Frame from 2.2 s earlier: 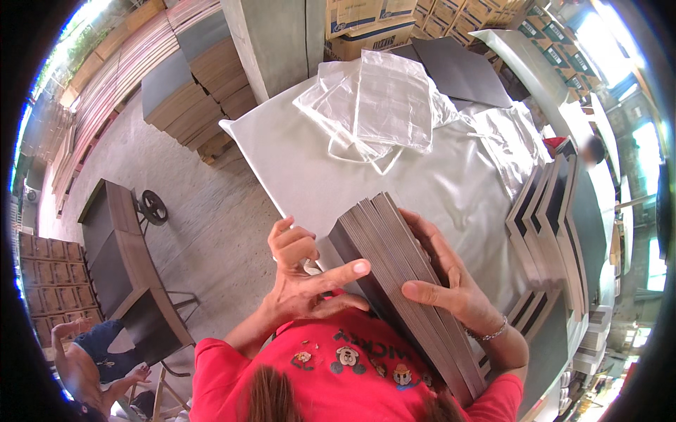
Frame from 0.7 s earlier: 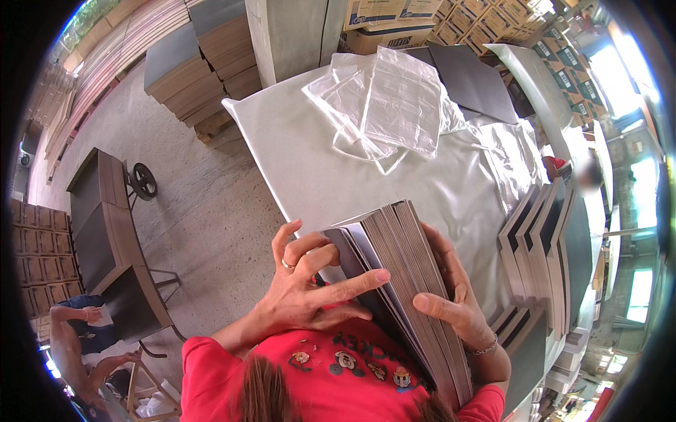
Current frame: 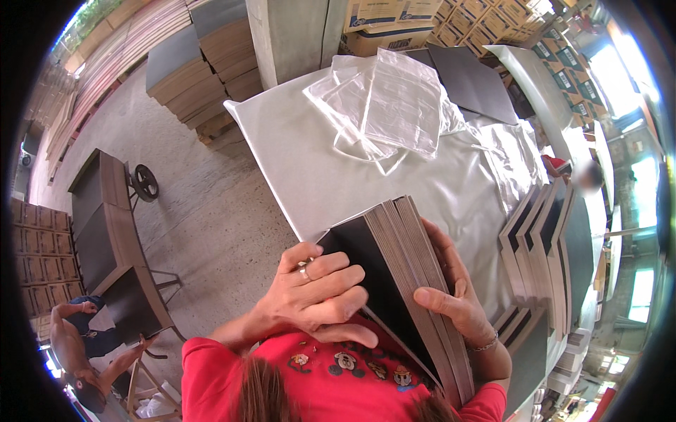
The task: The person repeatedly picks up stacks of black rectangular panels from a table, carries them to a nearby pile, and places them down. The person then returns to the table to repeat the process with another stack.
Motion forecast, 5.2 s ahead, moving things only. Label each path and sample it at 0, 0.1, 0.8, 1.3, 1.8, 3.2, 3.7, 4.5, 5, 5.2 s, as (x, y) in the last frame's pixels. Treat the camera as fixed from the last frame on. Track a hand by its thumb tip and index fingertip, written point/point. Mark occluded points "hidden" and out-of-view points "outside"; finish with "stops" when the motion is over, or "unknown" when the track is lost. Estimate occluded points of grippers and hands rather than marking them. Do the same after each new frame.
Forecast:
left hand: (377, 342)/(390, 286) (379, 348)/(399, 274) (370, 357)/(381, 278) (379, 354)/(403, 272) (373, 351)/(396, 275) (371, 361)/(398, 282) (382, 361)/(373, 304) (386, 357)/(405, 276) (394, 363)/(415, 274) (392, 357)/(414, 272)

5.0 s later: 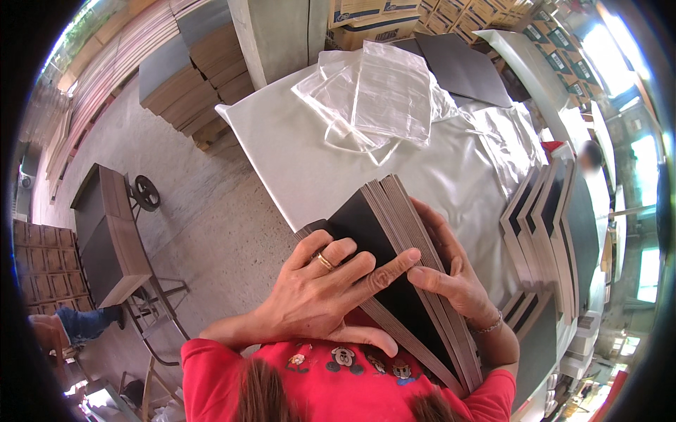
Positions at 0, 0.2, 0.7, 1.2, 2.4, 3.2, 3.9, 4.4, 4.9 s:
left hand: (389, 353)/(404, 260) (386, 347)/(403, 257) (382, 349)/(397, 261) (379, 348)/(386, 271) (376, 350)/(387, 266) (385, 345)/(403, 255) (374, 352)/(397, 264) (376, 340)/(393, 263) (381, 345)/(380, 274)

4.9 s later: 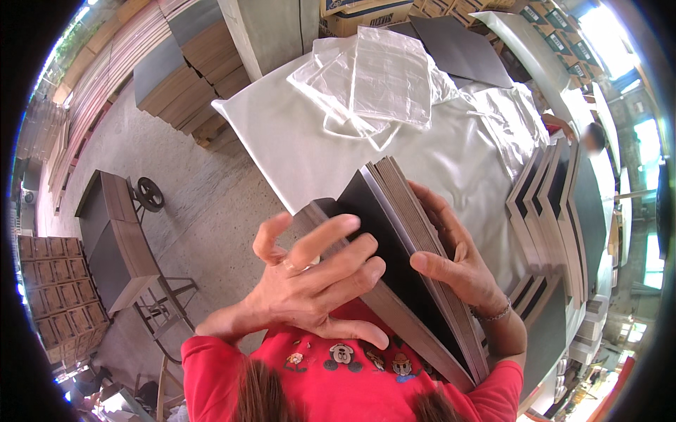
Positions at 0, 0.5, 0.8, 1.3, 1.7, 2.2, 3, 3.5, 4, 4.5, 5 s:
left hand: (385, 337)/(381, 262) (384, 349)/(413, 238) (382, 343)/(405, 239) (380, 348)/(402, 243) (388, 337)/(382, 257) (389, 343)/(408, 234) (380, 351)/(403, 242) (378, 345)/(390, 249) (382, 350)/(413, 234) (374, 352)/(403, 241) (377, 351)/(393, 248)

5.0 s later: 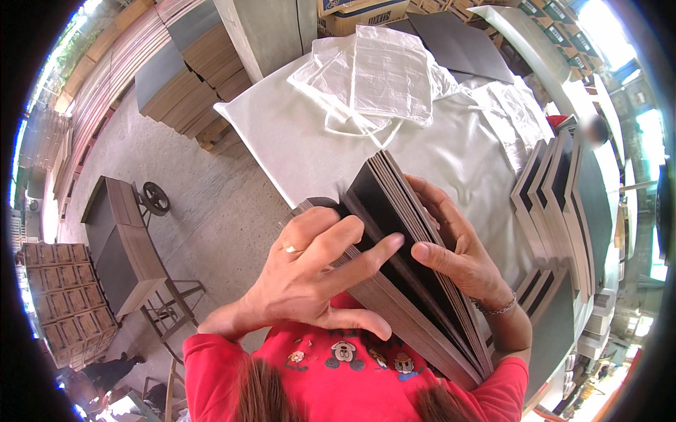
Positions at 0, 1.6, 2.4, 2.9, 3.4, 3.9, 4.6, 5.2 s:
thick stack of black panels: (393, 274) (400, 281) (400, 279) (404, 276) (417, 294) (409, 326) (433, 316) (464, 338)
thin stack of black panels: hidden hidden hidden (458, 216) (498, 198) (495, 294) stops
left hand: (381, 344)/(395, 240) (394, 346)/(414, 233) (389, 343)/(412, 233) (391, 303)/(409, 229) (398, 265)/(435, 224) (323, 252)/(356, 205) (379, 203)/(401, 145) (495, 276)/(505, 229)
right hand: (418, 248)/(409, 182) (423, 248)/(410, 183) (428, 239)/(415, 176) (455, 206)/(451, 157) (500, 154)/(497, 135) (532, 359)/(539, 337) (438, 364)/(451, 349) (446, 367)/(463, 357)

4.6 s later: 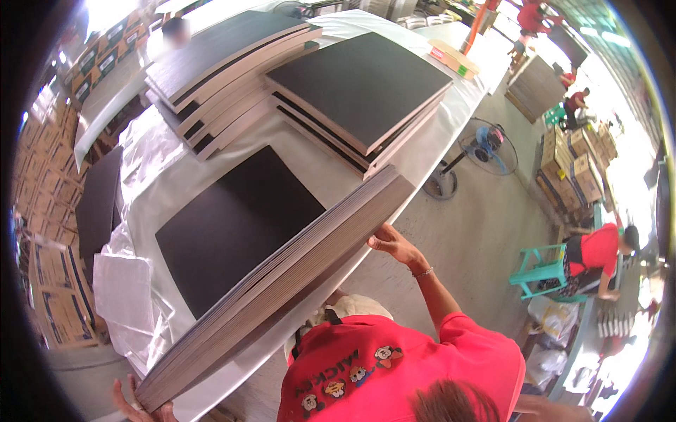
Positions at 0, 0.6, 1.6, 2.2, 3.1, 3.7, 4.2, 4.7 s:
thick stack of black panels: (283, 290) (304, 251) (404, 55) (351, 86) (355, 78) (363, 74) stops
thin stack of black panels: (238, 224) (238, 224) (238, 224) (238, 224) (238, 224) (238, 224) (243, 244) (245, 251)
left hand: (163, 390)/(128, 380) (181, 290)/(149, 278) (329, 49)/(311, 61) (297, 69)/(267, 93) (305, 74)/(266, 98) (222, 157)/(206, 167) (195, 282)/(179, 289) (201, 290)/(189, 292)
right hand: (367, 243)/(360, 215) (362, 243)/(360, 208) (461, 37)/(455, 27) (390, 41)/(392, 48) (401, 45)/(399, 52) (418, 81)/(392, 68) (303, 199)/(309, 179) (300, 193)/(301, 175)

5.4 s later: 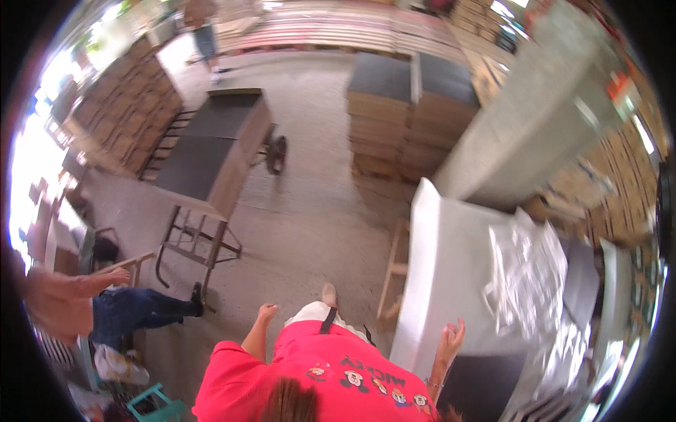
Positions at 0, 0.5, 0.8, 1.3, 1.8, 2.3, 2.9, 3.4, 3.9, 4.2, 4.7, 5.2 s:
stack of black panels: (380, 79) (380, 79) (380, 79) (380, 79) (382, 75) (381, 73) (382, 67) (371, 91) (369, 98) (380, 100) (464, 259) (494, 410)
left hand: (275, 306)/(273, 307) (286, 259)/(286, 262) (304, 219)/(303, 223) (327, 122)/(324, 131) (340, 97)/(338, 108) (339, 96)/(336, 108) (345, 93)/(346, 101) (336, 71)/(337, 81) (337, 70)/(335, 78) (349, 78)/(350, 88) (415, 134)/(421, 151) (468, 308)/(464, 304)
right hand: (447, 329)/(460, 318) (397, 224)/(399, 210) (395, 158)/(393, 156) (396, 124)/(395, 123) (385, 114)/(385, 120) (384, 120)/(384, 121) (384, 109)/(379, 115) (365, 127)/(367, 139) (365, 111)/(376, 127) (382, 112)/(399, 123) (436, 327)/(447, 352) outside

